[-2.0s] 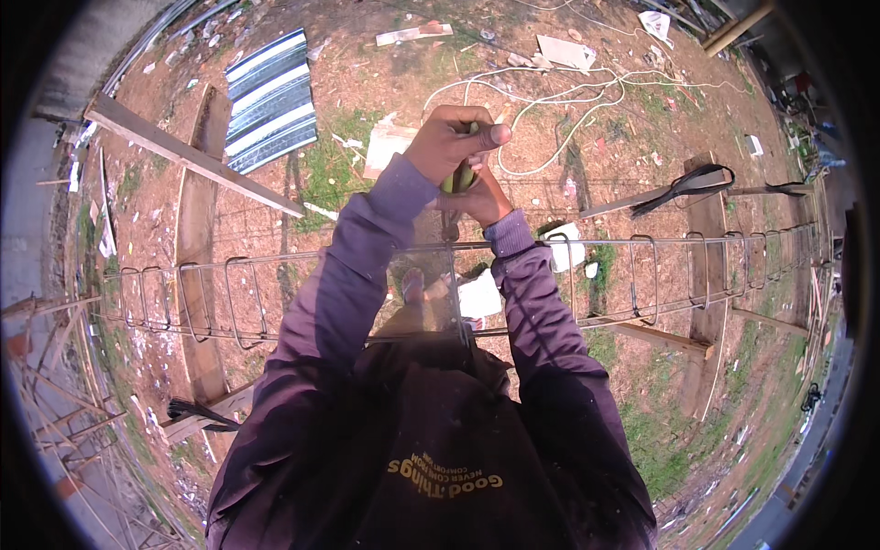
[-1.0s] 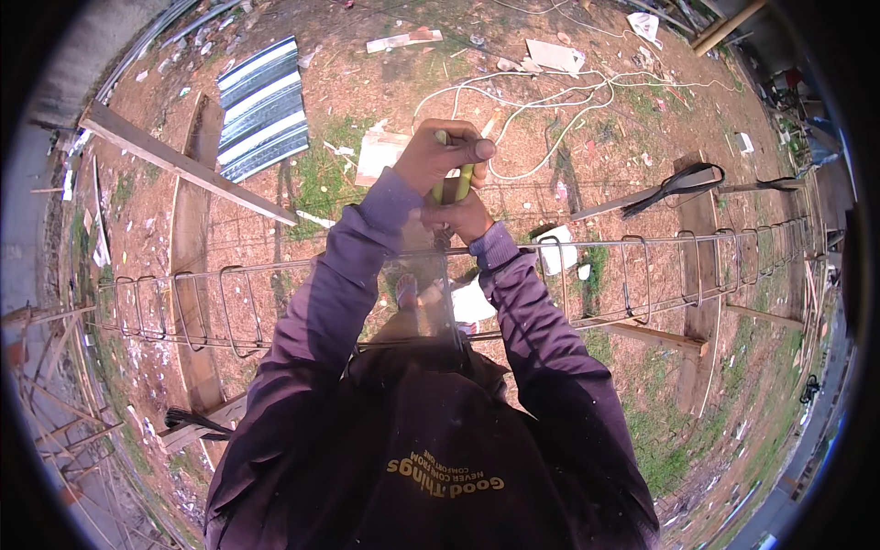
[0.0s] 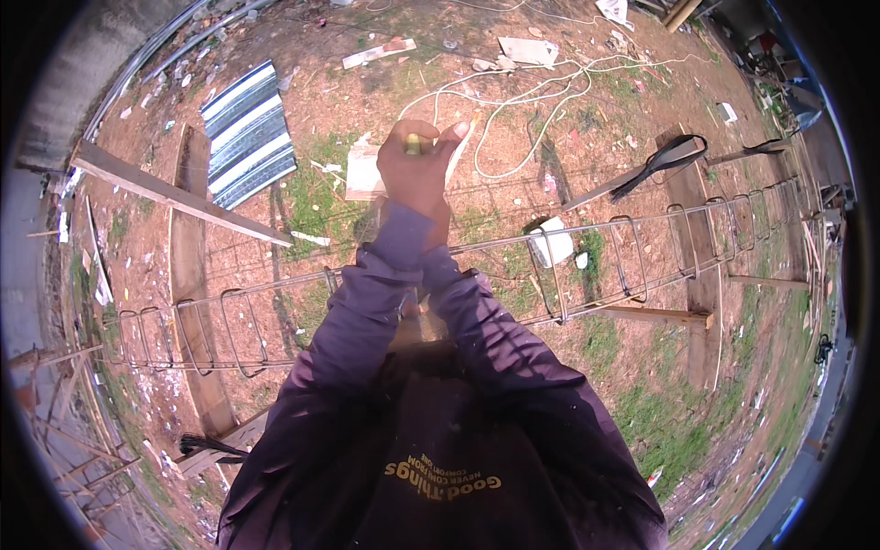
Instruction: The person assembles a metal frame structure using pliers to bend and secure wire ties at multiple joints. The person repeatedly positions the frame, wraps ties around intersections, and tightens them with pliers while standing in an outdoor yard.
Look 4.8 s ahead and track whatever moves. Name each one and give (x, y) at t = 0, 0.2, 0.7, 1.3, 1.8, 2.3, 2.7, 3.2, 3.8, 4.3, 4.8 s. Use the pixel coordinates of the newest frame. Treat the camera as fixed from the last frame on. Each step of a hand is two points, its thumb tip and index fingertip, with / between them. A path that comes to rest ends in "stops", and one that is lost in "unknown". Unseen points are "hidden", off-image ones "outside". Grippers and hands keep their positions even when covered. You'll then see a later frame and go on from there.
pliers with yellow-green handles: (418, 148) (429, 187) (421, 172) (447, 193) (549, 299) (537, 344) (485, 359) (403, 253) (435, 247) stops
long rebar cage frame: (461, 293) (461, 293) (461, 293) (461, 293) (465, 280) (466, 266) (309, 309) stops
left hand: (460, 129)/(444, 130) (451, 134)/(455, 139) (427, 131)/(430, 140) (376, 122)/(433, 134) (427, 240)/(420, 236) (419, 229)/(412, 230) (329, 253)/(288, 227) (299, 422)/(298, 417) (221, 423)/(216, 430) (207, 418)/(212, 423) (99, 476)/(101, 467)
right hand: (395, 193)/(403, 184) (402, 207)/(401, 202) (394, 202)/(396, 192) (428, 217)/(417, 191) (546, 301)/(531, 292) (526, 352)/(515, 342) (461, 382)/(470, 346) (377, 293)/(393, 260) (403, 271)/(423, 234) (400, 285)/(418, 244) (400, 274)/(418, 240)

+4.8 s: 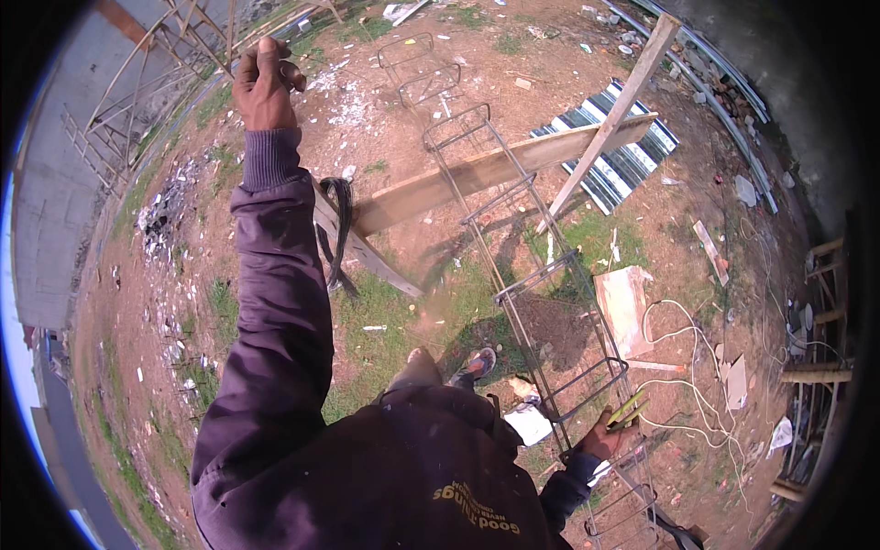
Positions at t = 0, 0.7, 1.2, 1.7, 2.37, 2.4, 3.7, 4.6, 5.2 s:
pliers with yellow-green handles: (619, 419) (449, 342) (440, 194) (380, 184) stops
thin piece of tie wire: (286, 85) hidden hidden hidden hidden hidden (347, 71) (385, 1) (395, 1)
left hand: (262, 56)/(278, 58) (229, 367)/(238, 375) (238, 404)/(247, 412) (213, 270)/(220, 271) (245, 189)/(248, 190) (245, 184)/(248, 185) (365, 42)/(375, 48) outside outside
right hand: (610, 411)/(637, 415) (439, 338)/(447, 310) (454, 199)/(455, 196) (297, 140)/(310, 141) (315, 119)/(328, 120) (317, 111)/(329, 112) (337, 95)/(342, 96) (360, 40)/(356, 45) (367, 61)/(371, 58)

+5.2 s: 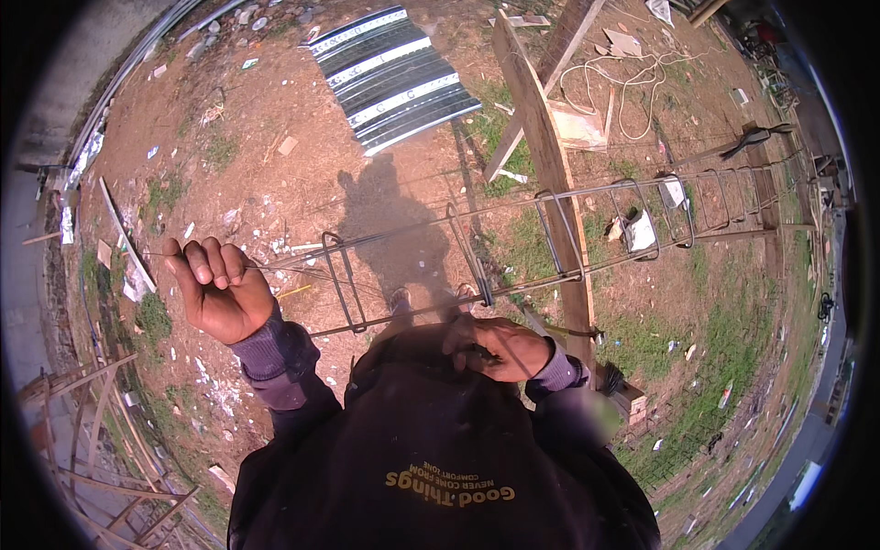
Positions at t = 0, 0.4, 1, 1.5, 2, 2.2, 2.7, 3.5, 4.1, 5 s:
pliers with yellow-green handles: (575, 331) (577, 332) (580, 333) (616, 342) (565, 371) (563, 358) (514, 346) (494, 316) (510, 313) (505, 316)
thin piece of tie wire: (316, 289) (502, 252) hidden hidden hidden hidden hidden hidden hidden hidden
left hand: (176, 263)/(176, 241) (450, 260)/(427, 238) (469, 276)/(455, 242) (471, 295)/(468, 265) (533, 394)/(544, 356) (534, 395)/(550, 348) (471, 270)/(454, 244) (477, 273)/(456, 244) (474, 277)/(457, 246) (479, 280)/(466, 251)
right hand: (460, 355)/(448, 348) (546, 231)/(538, 243) (581, 330)/(598, 325) (622, 348)/(635, 341) (592, 381)/(598, 365) (545, 365)/(549, 349) (507, 347)/(507, 329) (490, 312)/(488, 312) (492, 319)/(490, 323) (492, 318)/(490, 322)

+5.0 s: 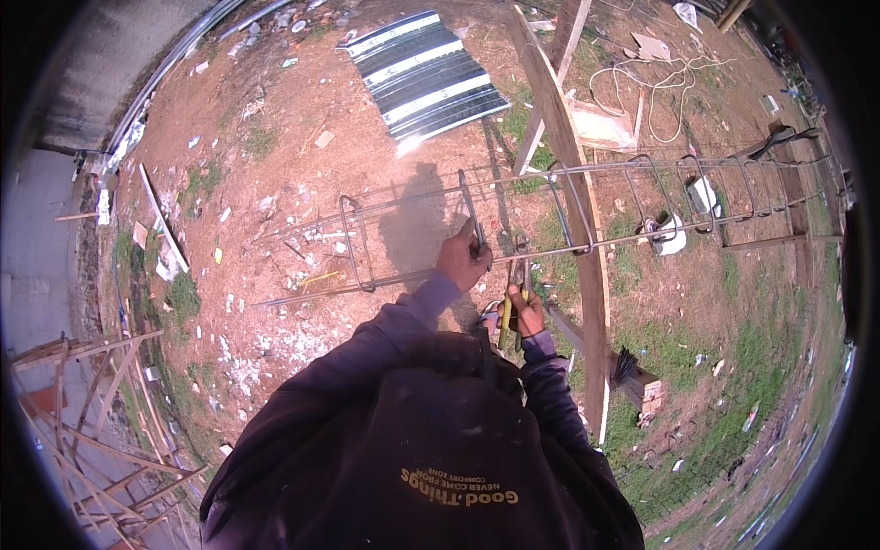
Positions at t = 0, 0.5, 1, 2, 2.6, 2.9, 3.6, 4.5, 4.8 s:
pliers with yellow-green handles: (516, 290) (505, 348) (408, 302) (428, 326) (586, 295) (578, 281) (565, 287) (562, 287) (620, 336)
left hand: (489, 249)/(477, 221) (342, 262)/(340, 265) (376, 278)/(366, 284) (374, 276)/(364, 282) (542, 213)/(522, 194) (554, 180)/(534, 179) (552, 184)/(545, 182) (549, 184)/(544, 183) (557, 193)/(543, 192)
right hand: (504, 293)/(502, 298) (504, 361)/(506, 354) (399, 303)/(397, 312) (419, 326)/(423, 311) (571, 310)/(576, 301) (565, 294)/(571, 280) (566, 284)/(562, 286) (560, 286)/(557, 291) (608, 356)/(605, 353)

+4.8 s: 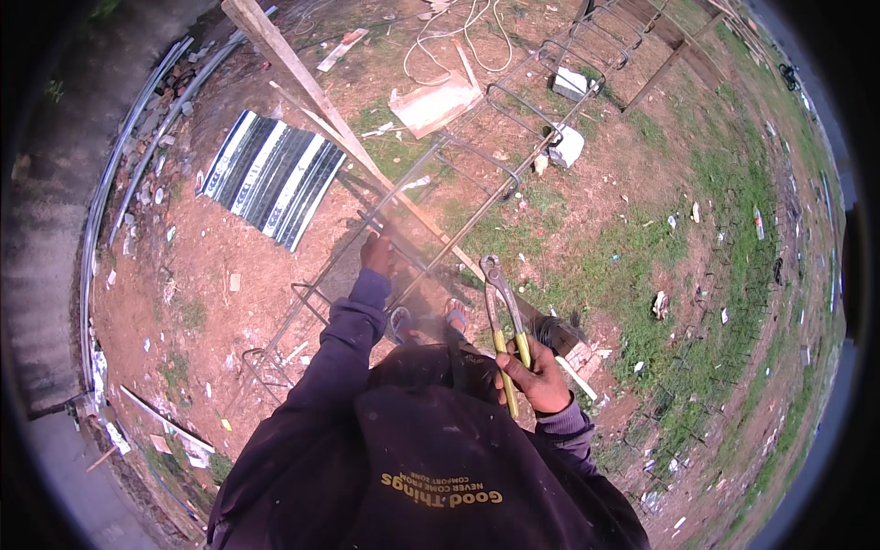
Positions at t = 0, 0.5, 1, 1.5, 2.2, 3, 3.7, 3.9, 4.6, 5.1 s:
pliers with yellow-green handles: (507, 330) (561, 221) (522, 206) (515, 215) (526, 201) (521, 217) (579, 231) (531, 233) (476, 217) (473, 221)
long rebar cage frame: (461, 181) (461, 181) (461, 181) (461, 181) (461, 181) (461, 181) (461, 181) (461, 181) (441, 219) (426, 230)
left hand: (393, 227)/(389, 228) (400, 240)/(395, 235) (395, 241)/(394, 240) (453, 173)/(437, 182) (452, 161)/(444, 170) (455, 162)/(445, 164) (342, 242)/(350, 233) (326, 304)/(331, 293) (317, 397)/(316, 390) (278, 371)/(262, 357)
right hand: (502, 359)/(504, 353) (556, 227)/(559, 230) (520, 216)/(523, 220) (509, 228)/(514, 234) (518, 215)/(522, 221) (512, 234)/(518, 240) (567, 245)/(561, 235) (522, 213)/(517, 221) (470, 216)/(485, 201) (466, 186)/(482, 183)

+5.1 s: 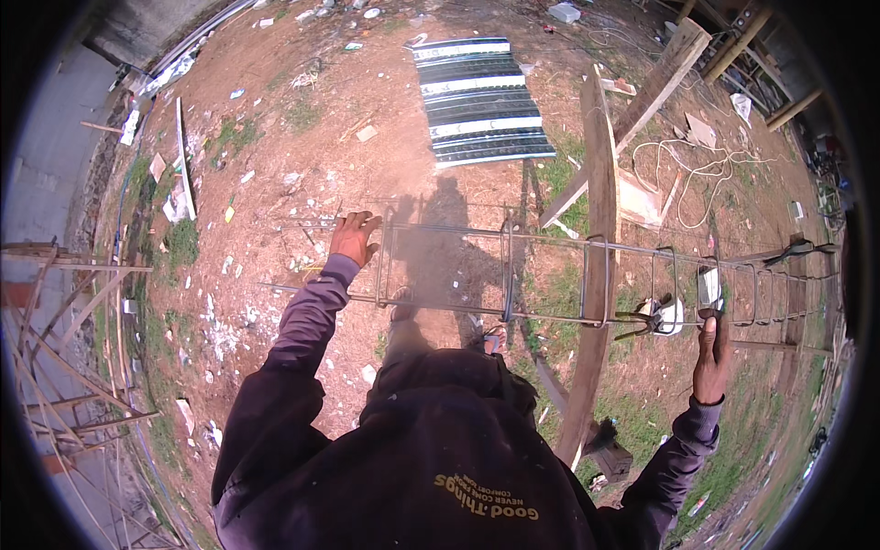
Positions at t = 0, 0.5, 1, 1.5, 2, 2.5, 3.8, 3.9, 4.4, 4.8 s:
long rebar cage frame: (564, 275) (521, 281) (515, 280) (513, 278) (511, 272) (510, 268) (486, 255) stops
thin piece of tie wire: hidden hidden hidden hidden hidden (417, 194) (399, 230) (396, 228) (389, 206) (415, 215)
left hand: (373, 244)/(377, 220) (379, 226)/(390, 219) (378, 220)/(391, 217) (384, 209)/(383, 217) (394, 208)/(398, 203) (391, 214)/(396, 207) (391, 220)/(397, 206) (389, 221)/(395, 209) (396, 220)/(400, 208) (395, 217)/(403, 202)
right hand: (701, 320)/(698, 324) (441, 291)/(439, 284) (384, 323)/(390, 310) (379, 284)/(387, 274) (383, 274)/(390, 267) (434, 180)/(439, 174) (403, 243)/(409, 228) (397, 248)/(401, 234) (396, 201)/(401, 194) (426, 221)/(436, 213)

